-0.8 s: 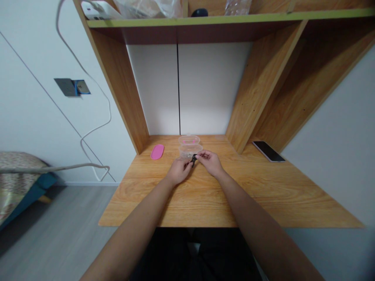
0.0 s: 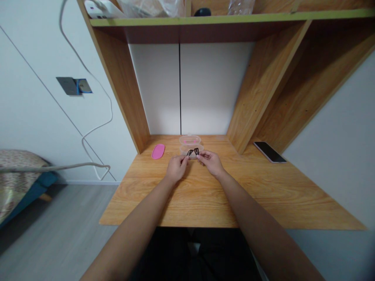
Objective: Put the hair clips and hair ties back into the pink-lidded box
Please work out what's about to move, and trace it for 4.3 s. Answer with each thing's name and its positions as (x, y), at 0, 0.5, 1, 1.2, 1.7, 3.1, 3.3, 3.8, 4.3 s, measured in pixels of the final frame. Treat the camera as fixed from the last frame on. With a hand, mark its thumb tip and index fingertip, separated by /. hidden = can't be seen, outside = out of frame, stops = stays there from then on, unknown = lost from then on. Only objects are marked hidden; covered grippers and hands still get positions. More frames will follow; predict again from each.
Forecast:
black snap hair clip: (189, 153) (181, 147) (186, 149) (186, 148) (186, 148) (187, 149) (189, 150) (189, 158) (188, 160)
black snap hair clip: (196, 151) (201, 148) (197, 149) (197, 148) (201, 145) (198, 149) (195, 150) (192, 152) (194, 154)
right hand: (196, 156)/(197, 156) (198, 154)/(200, 154) (197, 155)/(199, 156) (198, 154)/(198, 156) (203, 150)/(202, 156) (196, 157)/(197, 162) (197, 157)/(196, 162) (196, 158)/(195, 163) (196, 157)/(196, 159)

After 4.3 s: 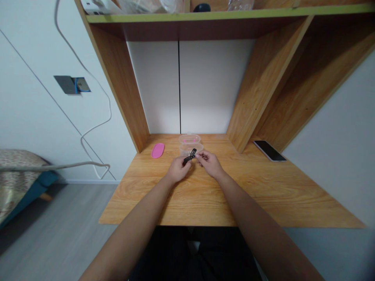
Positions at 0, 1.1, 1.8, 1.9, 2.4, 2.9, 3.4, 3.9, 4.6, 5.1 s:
black snap hair clip: (187, 159) (194, 158) (199, 149) (199, 148) (194, 154) stops
black snap hair clip: (193, 153) (195, 155) (198, 145) (199, 145) (192, 151) stops
left hand: (190, 162)/(191, 167) (190, 161)/(189, 168) (184, 155)/(185, 160) (183, 154)/(184, 159) (180, 154)/(182, 158) (178, 161)/(179, 158) (178, 160)/(179, 158) (170, 152)/(170, 150) (191, 160)/(186, 155) (195, 163)/(192, 158)
right hand: (196, 156)/(196, 158) (199, 152)/(198, 153) (206, 147)/(206, 149) (206, 147)/(206, 148) (202, 147)/(201, 147) (207, 147)/(204, 149) (206, 148)/(204, 150) (207, 148)/(204, 150) (195, 159)/(193, 156) (193, 162)/(192, 163)

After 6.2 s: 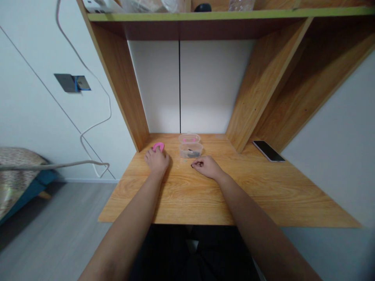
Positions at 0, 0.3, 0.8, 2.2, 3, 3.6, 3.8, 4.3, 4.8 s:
pink oval lid: (158, 148) (158, 149) (186, 144) (191, 146) stops
left hand: (167, 154)/(159, 148) (159, 154)/(153, 150) (178, 154)/(180, 142) (183, 160)/(181, 144) (184, 161)/(183, 146) (184, 161)/(183, 146) (181, 161)/(181, 145) (180, 160)/(179, 159) (184, 163)/(183, 163)
right hand: (193, 166)/(192, 167) (194, 163)/(192, 164) (199, 153)/(199, 143) (198, 150)/(199, 148) (193, 155)/(193, 145) (195, 155)/(193, 143) (196, 156)/(195, 142) (200, 156)/(196, 154) (192, 165)/(188, 160)

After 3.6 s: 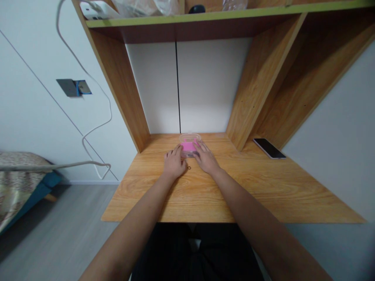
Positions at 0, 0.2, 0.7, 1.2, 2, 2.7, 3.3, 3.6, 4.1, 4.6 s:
left hand: (184, 161)/(183, 146) (181, 160)/(181, 145) (180, 160)/(180, 158) (184, 162)/(183, 162) (184, 161)/(184, 162) (190, 164)/(190, 164) (189, 162)/(188, 163) stops
right hand: (195, 154)/(193, 142) (196, 155)/(195, 141) (199, 154)/(195, 153) (192, 164)/(188, 160) (192, 164)/(190, 163) (192, 162)/(191, 161) stops

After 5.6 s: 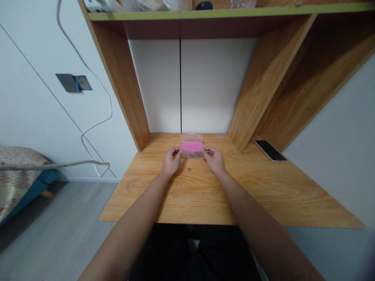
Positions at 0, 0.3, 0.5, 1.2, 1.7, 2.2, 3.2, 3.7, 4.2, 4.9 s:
small pink hair clip: (183, 147) (181, 146) (181, 146) (186, 149) (190, 156) (191, 157) hidden hidden hidden hidden
small pink hair clip: (202, 147) (204, 146) (204, 146) (199, 149) (194, 155) (194, 157) (201, 148) (203, 146) stops
left hand: (182, 150)/(183, 152) (180, 149)/(182, 151) (181, 149)/(182, 151) (185, 152)/(187, 154) (190, 158)/(191, 159) (191, 159)/(192, 160) (188, 157)/(190, 156) (185, 154)/(187, 155) (185, 154)/(187, 155) (182, 156)/(185, 156)
right hand: (201, 149)/(201, 152) (203, 148)/(202, 150) (203, 148)/(202, 150) (199, 152)/(198, 153) (194, 157)/(193, 159) (194, 158)/(193, 159) (201, 151)/(200, 151) (204, 147)/(203, 148) stops

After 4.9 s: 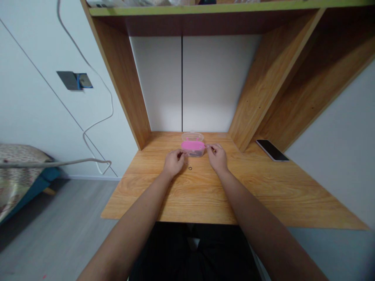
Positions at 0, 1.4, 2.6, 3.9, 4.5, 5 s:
small pink hair clip: hidden (191, 157) (192, 155) (191, 155) (188, 144) (186, 143)
small pink hair clip: (205, 145) (195, 157) (195, 155) (195, 155) (198, 144) (199, 143)
left hand: (183, 155)/(186, 155) (191, 159)/(190, 161) (193, 158)/(195, 159) (193, 158)/(192, 159) (189, 152)/(190, 154) (186, 149)/(187, 152)
right hand: (207, 145)/(204, 147) (195, 159)/(193, 159) (195, 157)/(194, 158) (195, 158)/(195, 159) (198, 152)/(197, 153) (200, 149)/(199, 151)

